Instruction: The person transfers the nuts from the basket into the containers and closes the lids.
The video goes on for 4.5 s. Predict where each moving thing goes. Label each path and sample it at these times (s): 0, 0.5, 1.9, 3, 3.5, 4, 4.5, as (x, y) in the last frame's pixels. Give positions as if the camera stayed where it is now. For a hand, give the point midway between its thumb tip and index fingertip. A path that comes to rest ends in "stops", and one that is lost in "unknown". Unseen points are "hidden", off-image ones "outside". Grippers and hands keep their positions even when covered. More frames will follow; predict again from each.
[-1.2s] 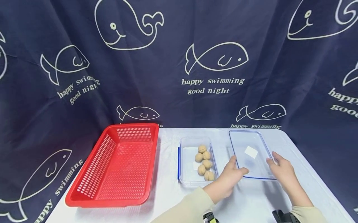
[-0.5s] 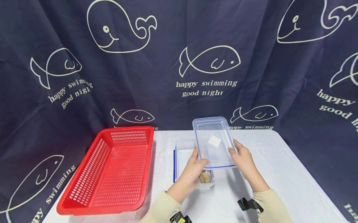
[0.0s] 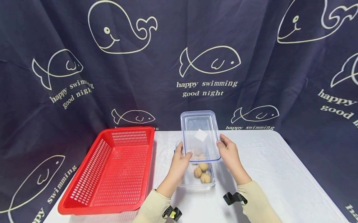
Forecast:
clear plastic lid with blue rim: (201, 136) (198, 134) (200, 136) (197, 157) (196, 160) stops
left hand: (189, 147) (184, 144) (177, 140) (181, 152) (183, 156) stops
right hand: (224, 139) (221, 137) (222, 133) (214, 150) (212, 153) stops

